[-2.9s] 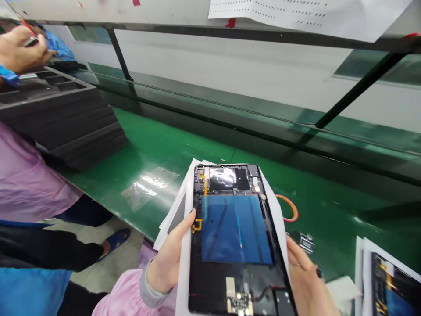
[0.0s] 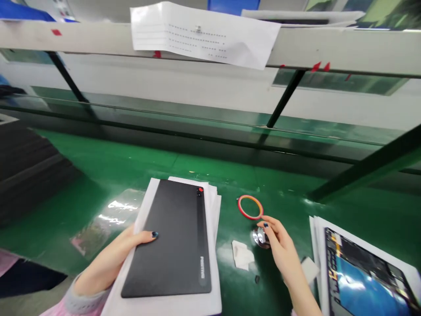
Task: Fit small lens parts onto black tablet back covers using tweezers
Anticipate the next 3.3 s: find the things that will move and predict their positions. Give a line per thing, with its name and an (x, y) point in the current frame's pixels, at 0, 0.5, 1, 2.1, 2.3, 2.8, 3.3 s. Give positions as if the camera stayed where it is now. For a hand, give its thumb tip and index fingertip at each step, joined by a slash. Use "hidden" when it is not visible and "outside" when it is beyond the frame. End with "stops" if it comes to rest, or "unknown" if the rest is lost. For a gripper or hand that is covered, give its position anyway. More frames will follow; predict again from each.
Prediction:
black tablet back cover: (172, 239) (178, 277) (153, 278) (164, 274) stops
white foam sheet: (168, 250) (180, 261) (148, 282) (167, 277) stops
black tweezers: hidden hidden hidden (243, 270) (249, 282) (228, 275) (228, 276)
small red film tab: (201, 189) (243, 252) (215, 235) stops
left hand: (162, 229)/(161, 216) (125, 309)/(131, 278) (146, 239)/(156, 224) (197, 251)/(210, 238) stops
right hand: (264, 222)/(261, 219) (255, 265)/(248, 254) (215, 237)/(211, 235) (240, 269)/(240, 264) (246, 281)/(243, 278) (224, 273)/(217, 257) (225, 272)/(216, 266)

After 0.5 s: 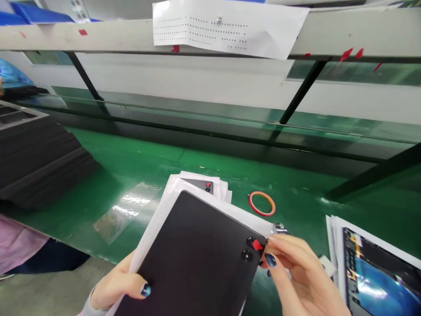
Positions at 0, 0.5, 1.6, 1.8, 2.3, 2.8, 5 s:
black tablet back cover: (194, 263) (169, 264) (178, 261) (179, 261) (180, 260) (180, 261) (182, 232)
white foam sheet: (194, 250) (165, 267) (182, 264) (183, 264) (183, 262) (183, 264) (183, 229)
black tweezers: hidden hidden (256, 263) (264, 274) (242, 266) (242, 267) (357, 81)
small red film tab: (257, 245) (227, 228) (225, 229) (225, 229) (225, 229) (225, 229) (350, 46)
left hand: (147, 287)/(151, 261) (163, 227)/(171, 214) (210, 242)/(223, 231) stops
right hand: (272, 256)/(265, 245) (228, 230)/(223, 228) (253, 261)/(253, 257) (260, 272)/(257, 269) (238, 264)/(230, 248) (238, 263)/(230, 257) (353, 79)/(336, 82)

